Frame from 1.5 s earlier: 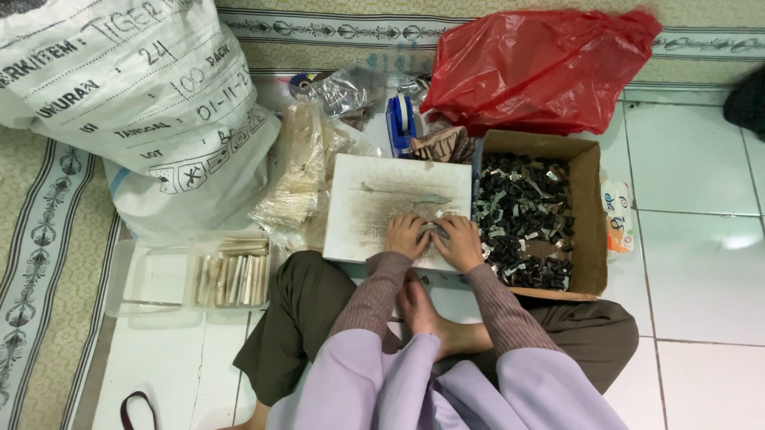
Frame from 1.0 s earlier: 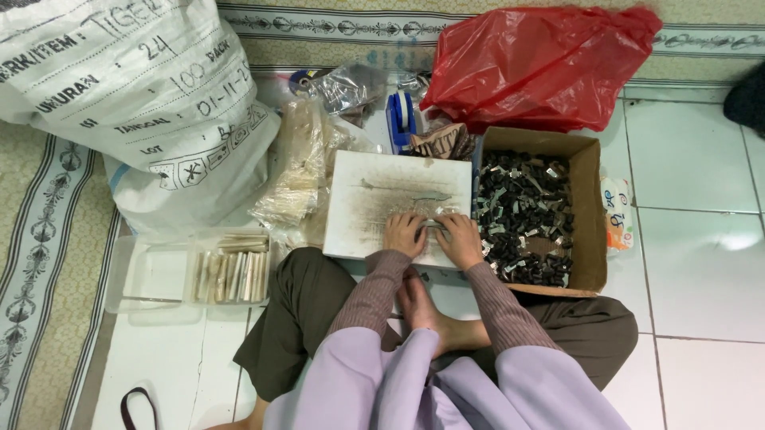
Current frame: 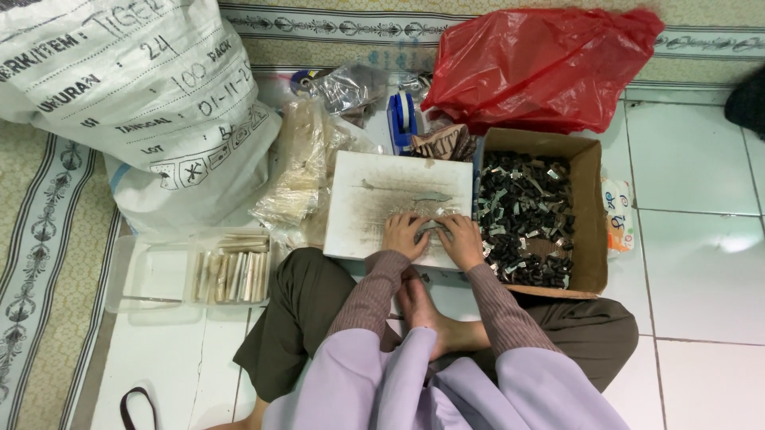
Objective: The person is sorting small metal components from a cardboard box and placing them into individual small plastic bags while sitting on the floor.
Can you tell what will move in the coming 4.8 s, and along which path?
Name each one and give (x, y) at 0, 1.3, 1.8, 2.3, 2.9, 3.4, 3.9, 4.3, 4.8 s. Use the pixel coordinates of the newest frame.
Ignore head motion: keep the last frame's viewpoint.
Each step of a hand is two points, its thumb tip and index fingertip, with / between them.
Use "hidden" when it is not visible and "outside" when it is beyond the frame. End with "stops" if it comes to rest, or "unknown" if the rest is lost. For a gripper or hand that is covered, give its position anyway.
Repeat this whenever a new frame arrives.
thin curved metal strip: (432, 226) (431, 225) (430, 224) (421, 226) (409, 228) stops
left hand: (427, 233)/(428, 219) (428, 229)/(425, 215) (427, 228)/(424, 216) (362, 202)/(353, 189) (314, 211)/(301, 205) (310, 209)/(291, 203) (292, 207)/(289, 203) (286, 212)/(270, 205) (300, 192)/(292, 185)
right hand: (437, 230)/(435, 220) (436, 230)/(437, 217) (436, 230)/(437, 220) (403, 209)/(405, 199) (295, 190)/(309, 178) (306, 190)/(321, 179) (305, 184)/(320, 166) (300, 207)/(288, 181) (322, 200)/(314, 199)

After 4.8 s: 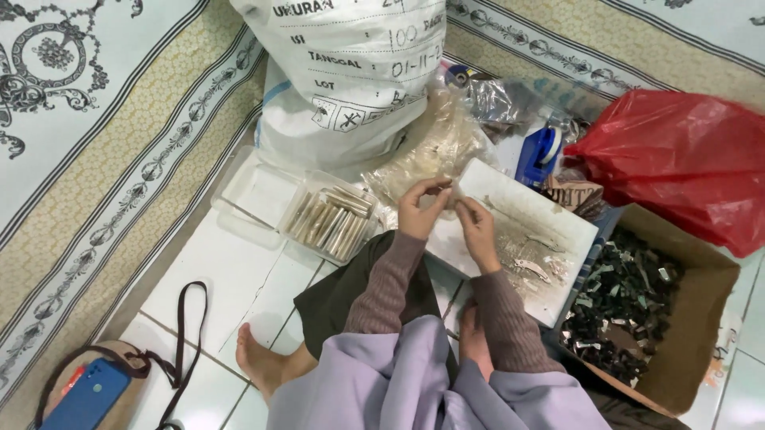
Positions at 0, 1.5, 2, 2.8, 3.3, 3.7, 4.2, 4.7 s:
small clear plastic bag: (438, 201) (493, 238) (513, 237) (527, 244) (540, 266) (535, 251) (506, 258) (479, 233)
thin curved metal strip: (534, 269) hidden hidden hidden hidden hidden hidden (547, 278)
left hand: (453, 192)/(449, 181) (468, 229)/(443, 223) (511, 267)/(505, 264) (516, 273)/(517, 269) (500, 298)/(498, 291) (465, 255)/(467, 247) (499, 265)/(496, 261) (439, 220)/(438, 212)
right hand: (460, 206)/(452, 201) (520, 251)/(515, 255) (519, 257)/(516, 256) (555, 275)/(536, 245) (577, 257)/(572, 245) (607, 265)/(608, 254) (495, 291)/(503, 285) (533, 276)/(546, 262)

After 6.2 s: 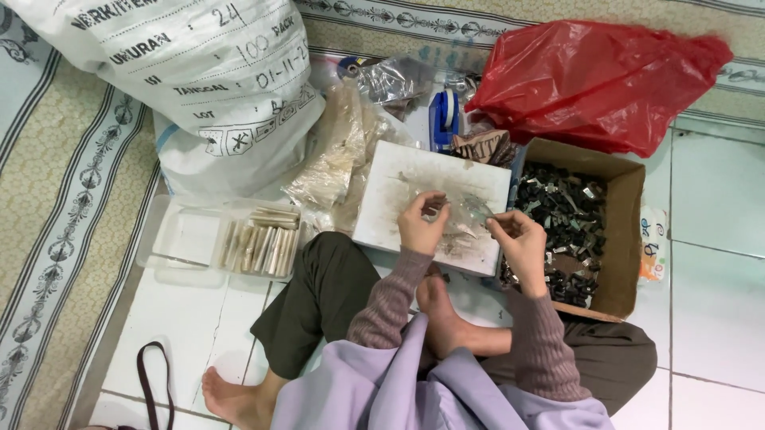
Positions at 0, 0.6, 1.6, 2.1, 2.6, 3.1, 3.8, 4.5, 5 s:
small clear plastic bag: (440, 205) (430, 204) (432, 206) (419, 200) (454, 214) (434, 204) (446, 211) (442, 211) (417, 202)
thin curved metal strip: (480, 216) (471, 213) (467, 207) (485, 206) (476, 207) hidden hidden hidden hidden
thin curved metal strip: hidden hidden hidden hidden hidden hidden (472, 223) (465, 214) (480, 200)
left hand: (448, 207)/(443, 196) (461, 209)/(458, 198) (460, 208)/(453, 197) (399, 181)/(391, 174) (442, 195)/(438, 189) (410, 188)/(403, 183) (445, 200)/(440, 191) (450, 200)/(445, 193) (386, 180)/(377, 176)
right hand: (489, 223)/(492, 219) (485, 218)/(486, 215) (481, 212)/(483, 208) (507, 206)/(509, 198) (487, 221)/(492, 205) (493, 202)/(491, 195) (467, 231)/(473, 226) (476, 217)/(476, 212) (496, 210)/(493, 206)

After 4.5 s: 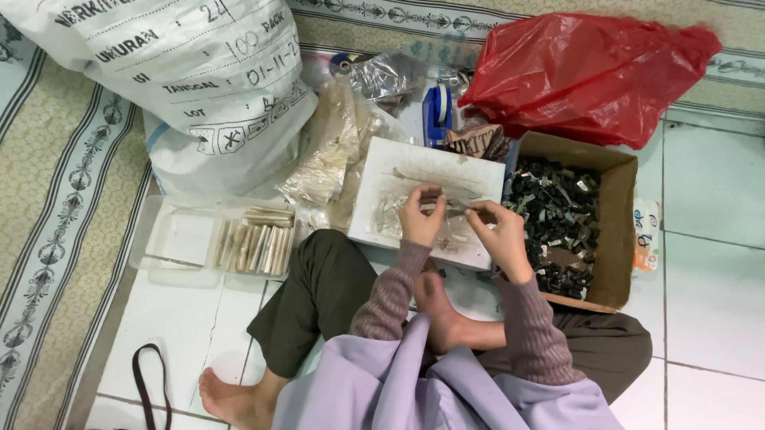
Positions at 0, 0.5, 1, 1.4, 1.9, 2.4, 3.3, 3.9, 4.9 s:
small clear plastic bag: (435, 208) (410, 199) (435, 205) (404, 195) (436, 192) (448, 193) (410, 192) (442, 197) (434, 190)
thin curved metal strip: (458, 210) (473, 196) (457, 202) hidden hidden hidden hidden hidden hidden
thin curved metal strip: hidden hidden hidden hidden (465, 196) (492, 178) (488, 180) (454, 199) hidden
left hand: (443, 197)/(438, 190) (378, 177)/(369, 174) (447, 192)/(441, 183) (374, 171)/(362, 166) (423, 171)/(414, 165) (438, 178)/(430, 170) (380, 167)/(369, 164) (442, 183)/(437, 174) (413, 167)/(405, 162)
right hand: (469, 213)/(469, 208) (489, 205)/(486, 201) (458, 206)/(458, 200) (470, 184)/(471, 172) (461, 201)/(465, 198) (497, 194)/(493, 188) (492, 196)/(490, 189) (461, 202)/(461, 189) (465, 205)/(467, 200)

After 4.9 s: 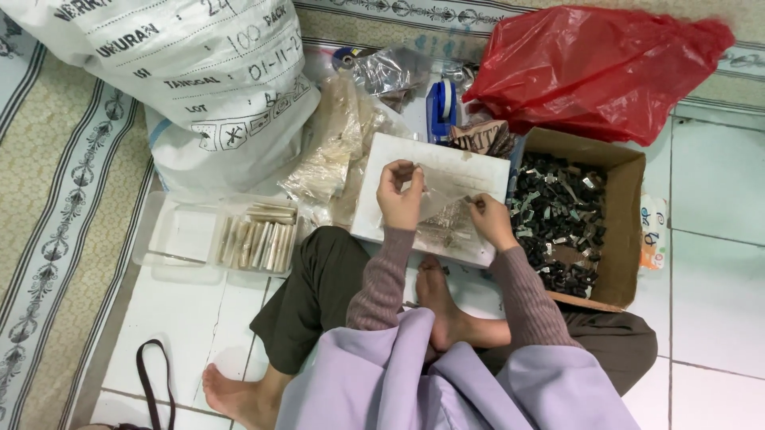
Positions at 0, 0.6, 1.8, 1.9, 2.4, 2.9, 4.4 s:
small clear plastic bag: (440, 193) (450, 198) (431, 193) (441, 196) (460, 202) (449, 188) (471, 190)
thin dark metal strip: (470, 201) (472, 207) (487, 182) (487, 190) hidden hidden hidden
left hand: (419, 170)/(411, 164) (430, 171)/(423, 165) (402, 170)/(391, 164) (415, 172)/(403, 166) (435, 179)/(427, 174) (423, 183)/(415, 179) (456, 204)/(452, 201)
right hand: (470, 207)/(473, 202) (484, 200)/(483, 191) (505, 193)/(504, 187) (508, 195)/(505, 189) (495, 195)/(506, 168) (436, 226)/(428, 216) (491, 210)/(477, 203)

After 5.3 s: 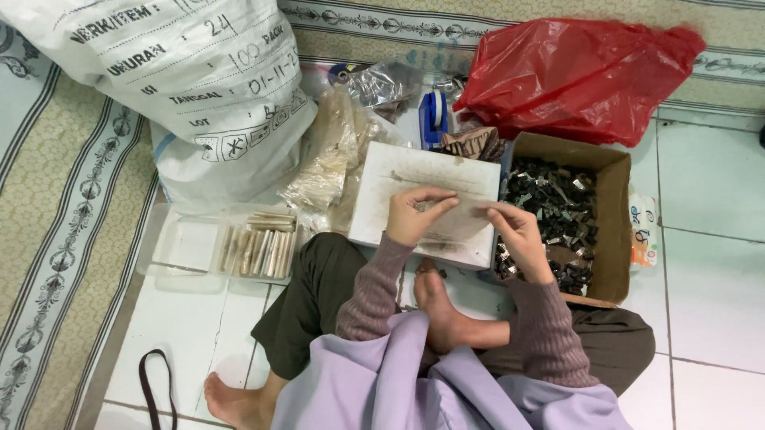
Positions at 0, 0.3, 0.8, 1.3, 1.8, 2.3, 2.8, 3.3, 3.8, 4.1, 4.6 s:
left hand: (460, 201)/(454, 193) (452, 213)/(449, 185) (446, 198)/(455, 191) (453, 199)/(455, 197) (443, 194)/(451, 178) (438, 202)/(446, 203) (440, 204)/(438, 202) (428, 205)/(436, 203) (438, 205)/(436, 201) (434, 213)/(435, 205) (437, 216)/(435, 212)
right hand: (487, 211)/(477, 208) (483, 206)/(473, 202) (501, 203)/(498, 193) (509, 208)/(497, 209) (502, 211)/(501, 193) (500, 218)/(489, 214) (487, 215)/(482, 200) (491, 211)/(483, 208) (479, 212)/(485, 206) (482, 212)/(476, 210) (477, 222)/(471, 214)

